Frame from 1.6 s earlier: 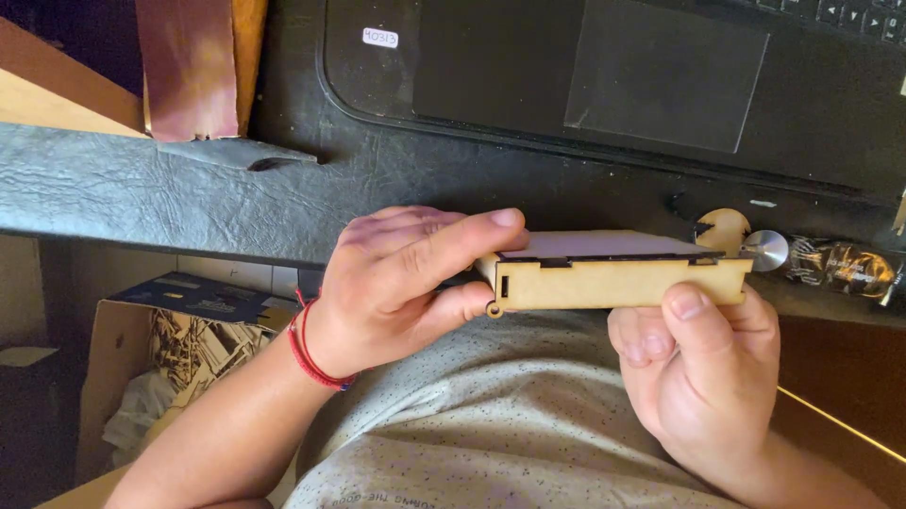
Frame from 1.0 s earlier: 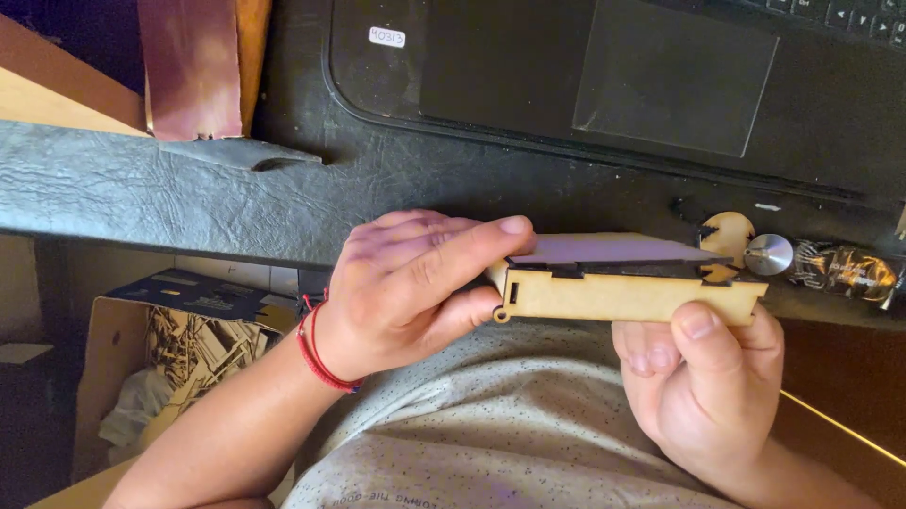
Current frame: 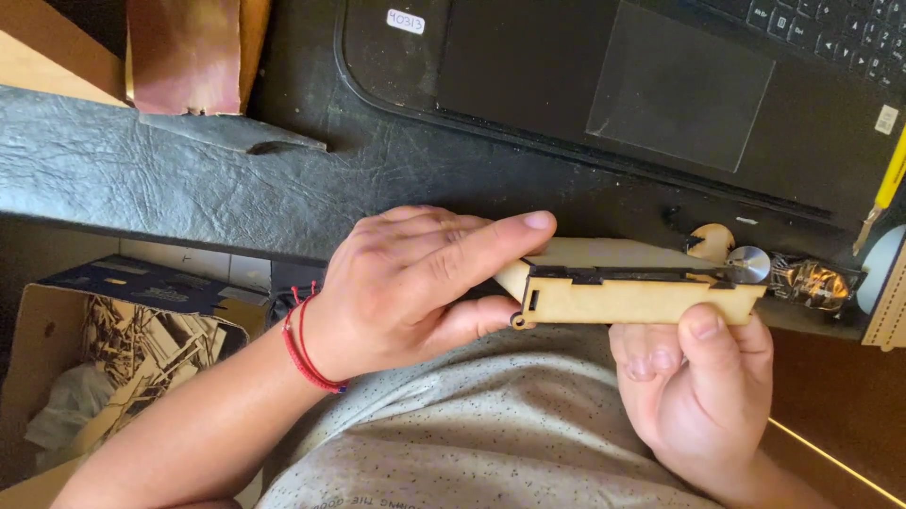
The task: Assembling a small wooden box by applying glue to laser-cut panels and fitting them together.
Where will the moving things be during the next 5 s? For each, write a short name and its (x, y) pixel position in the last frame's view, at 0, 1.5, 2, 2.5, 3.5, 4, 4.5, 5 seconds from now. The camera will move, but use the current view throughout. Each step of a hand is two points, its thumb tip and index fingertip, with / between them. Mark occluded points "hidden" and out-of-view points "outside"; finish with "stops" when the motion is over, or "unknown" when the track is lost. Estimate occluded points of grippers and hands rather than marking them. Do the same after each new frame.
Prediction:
partly assembled wooden box: (609, 260) (623, 260) (628, 257) (629, 253) (615, 258) (612, 259) (624, 263) (637, 255)
wooden side panel with loop and slot: (637, 301) (638, 294) (638, 298) (636, 297) (611, 302) (609, 299) (624, 298) (641, 293)
left hand: (510, 315)/(536, 224) (542, 286)/(550, 261) (545, 284)/(549, 267) (550, 276)/(549, 267) (540, 284)/(545, 272) (523, 285)/(547, 273) (536, 278)/(547, 273) (534, 281)/(544, 268)
right hand: (696, 318)/(673, 349) (686, 313)/(668, 336) (678, 321)/(671, 320) (675, 317)/(662, 338) (702, 308)/(647, 345) (692, 301)/(664, 360) (707, 298)/(674, 347) (732, 345)/(703, 385)

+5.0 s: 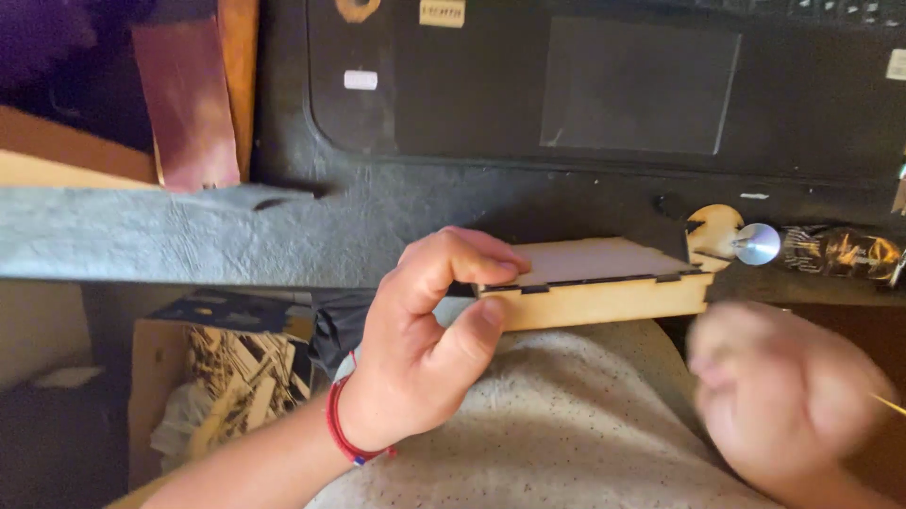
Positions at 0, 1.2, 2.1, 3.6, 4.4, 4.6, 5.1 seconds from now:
partly assembled wooden box: (587, 266) (504, 283) (506, 281) (515, 402) (503, 474) stops
wooden side panel with loop and slot: (595, 301) (547, 307) (584, 309) (609, 317) (591, 415) (592, 415) (592, 403)
left hand: (494, 298)/(505, 285) (464, 292)/(490, 256) (470, 287)/(488, 253) (473, 342)/(451, 377) (494, 397)/(461, 429) (501, 405)/(475, 426) (507, 393)/(476, 423)
right hand: (728, 337)/(706, 379) (549, 302)/(543, 317) (580, 297)/(584, 305) (593, 302)/(559, 269) (567, 382)/(562, 382) (570, 381)/(573, 385) (568, 368)/(579, 376)

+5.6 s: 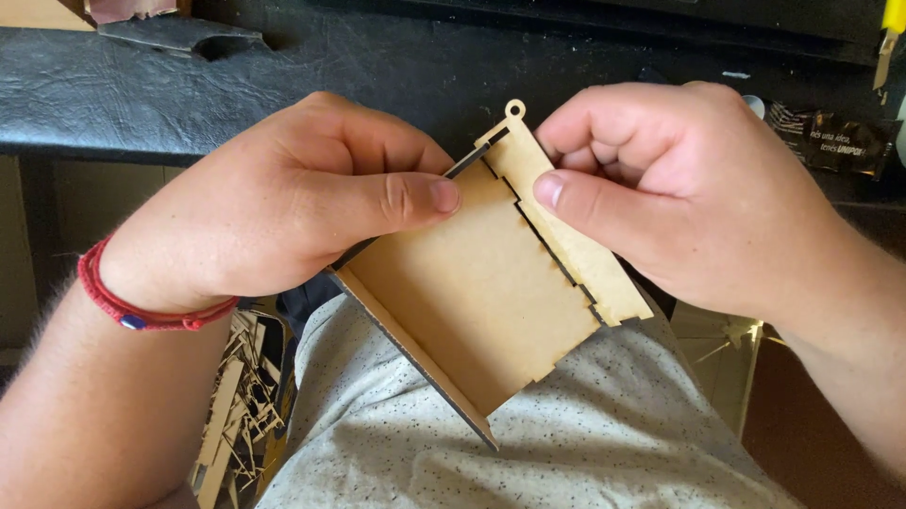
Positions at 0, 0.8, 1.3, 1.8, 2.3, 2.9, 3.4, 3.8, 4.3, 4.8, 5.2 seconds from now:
partly assembled wooden box: (462, 297) (472, 285) (485, 286) (495, 291) (499, 279) (510, 241) (538, 199) (536, 204) (545, 136) (554, 76) (541, 57)
wooden side panel with loop and slot: (566, 222) (564, 226) (567, 226) (552, 203) (592, 211) (610, 158) (583, 107) (588, 117) (589, 64) (577, 65) (562, 50)
left hand: (462, 196)/(424, 248) (473, 191)/(445, 243) (486, 185)/(464, 242) (492, 192)/(457, 251) (488, 151)/(453, 214) (474, 119)/(490, 156) (463, 88)/(382, 150) (467, 93)/(385, 157) (457, 132)/(476, 60) (464, 115)/(468, 60) (467, 113)/(471, 44)
right hand: (537, 183)/(548, 199) (538, 193)/(551, 199) (542, 198)/(571, 200) (555, 200)/(593, 211) (553, 162)/(532, 171) (607, 119)/(549, 155) (643, 130)/(652, 190) (624, 141)/(647, 194) (724, 88)/outside (517, 84)/(498, 68) (511, 86)/(486, 73)

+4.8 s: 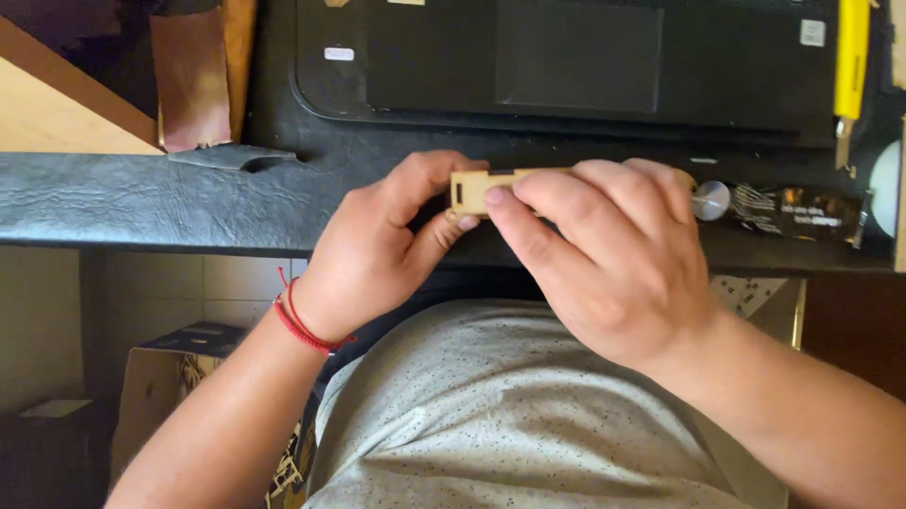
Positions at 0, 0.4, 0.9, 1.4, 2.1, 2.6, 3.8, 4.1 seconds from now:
partly assembled wooden box: (545, 184) (531, 175) (530, 155) (551, 148) (548, 156) (540, 177) (609, 184) (606, 198)
wooden side panel with loop and slot: (559, 191) (546, 179) (532, 176) (547, 172) (549, 180) (547, 179) (610, 178) (610, 189)
left hand: (470, 216)/(472, 172) (471, 223)/(474, 162) (460, 153)/(484, 167) (451, 152)/(477, 171) (469, 211)/(491, 165) (486, 205)/(493, 163) (593, 205)/(591, 152) (588, 205)/(592, 153)
right hand: (511, 206)/(495, 193) (506, 208)/(486, 193) (510, 227)/(494, 200) (506, 227)/(491, 195) (512, 219)/(490, 198) (562, 228)/(520, 218) (621, 203)/(631, 166) (616, 197)/(635, 160)

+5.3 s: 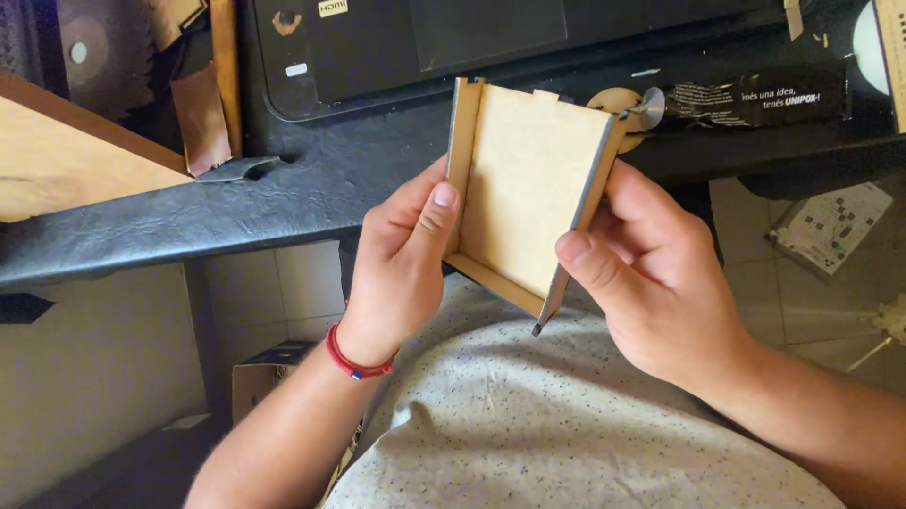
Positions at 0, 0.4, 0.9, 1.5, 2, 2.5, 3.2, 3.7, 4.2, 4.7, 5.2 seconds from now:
partly assembled wooden box: (524, 195) (521, 214) (493, 125) (513, 148) (514, 139) (489, 135) (455, 155) (429, 151) (429, 151) (443, 154) (370, 158)
wooden side panel with loop and slot: (583, 219) (583, 231) (586, 125) (575, 105) (533, 131) (496, 153) (474, 164) (456, 162) (456, 162) (462, 167) (398, 167)
short tabbed wooden strip: outside outside outside outside outside outside outside outside outside outside (695, 55)
left hand: (447, 192)/(475, 148) (451, 208)/(435, 256) (418, 157)/(421, 137) (470, 213)/(436, 173) (482, 172)/(449, 145) (461, 148)/(460, 99) (449, 177)/(455, 117) (323, 121)/(305, 93) (210, 216)/(221, 205) (395, 204)/(367, 130) (332, 189)/(313, 156)
right hand: (565, 242)/(543, 165) (561, 263)/(533, 186) (559, 160)/(535, 83) (525, 152)/(524, 80) (520, 160)/(521, 101) (499, 107)/(487, 87) (719, 165)/(736, 106) outside outside outside (742, 96)/(696, 59)

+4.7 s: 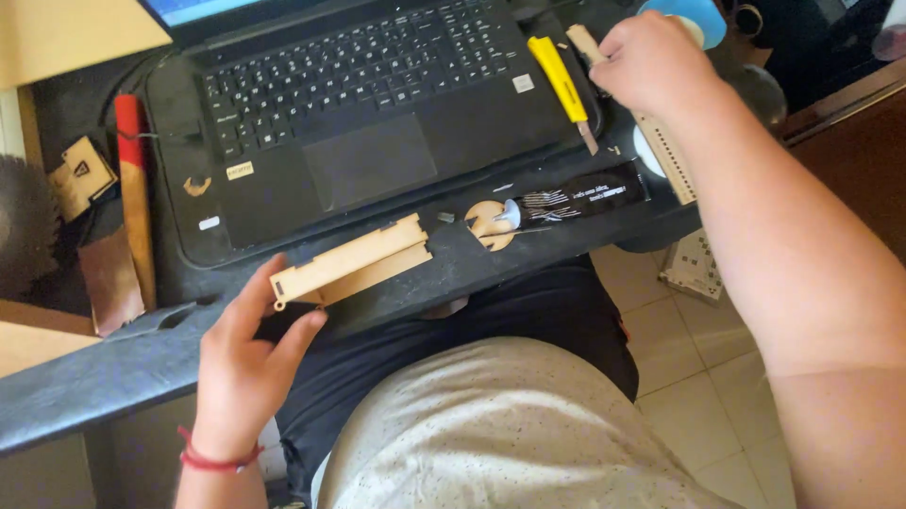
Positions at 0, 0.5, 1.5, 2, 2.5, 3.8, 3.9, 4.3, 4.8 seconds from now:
partly assembled wooden box: (354, 269) (287, 283) (277, 278) stops
wooden side panel with loop and slot: (374, 276) (315, 286) stops
short tabbed wooden strip: (590, 52) (520, 177) (415, 280) (416, 279) (416, 281) (405, 273) stops
thin wooden applicator stick: (512, 232) (512, 232) (512, 232) (512, 232) (512, 232) (527, 254) (537, 254) (523, 254) (516, 243)
left hand: (315, 321)/(281, 261) (252, 317)/(231, 291) (399, 310)/(388, 279) (399, 309)/(388, 280) (400, 310)/(391, 285) (372, 299)/(384, 290) (374, 303)/(384, 290) (412, 308)/(413, 291) (424, 303)/(425, 289)
right hand: (597, 67)/(604, 77) (558, 200)/(520, 180) (554, 245)/(570, 178) (551, 247)/(567, 181) (545, 236)/(541, 223) (550, 244)/(549, 249) (560, 251)/(559, 252) (546, 277)/(535, 256) (535, 266)/(522, 242)

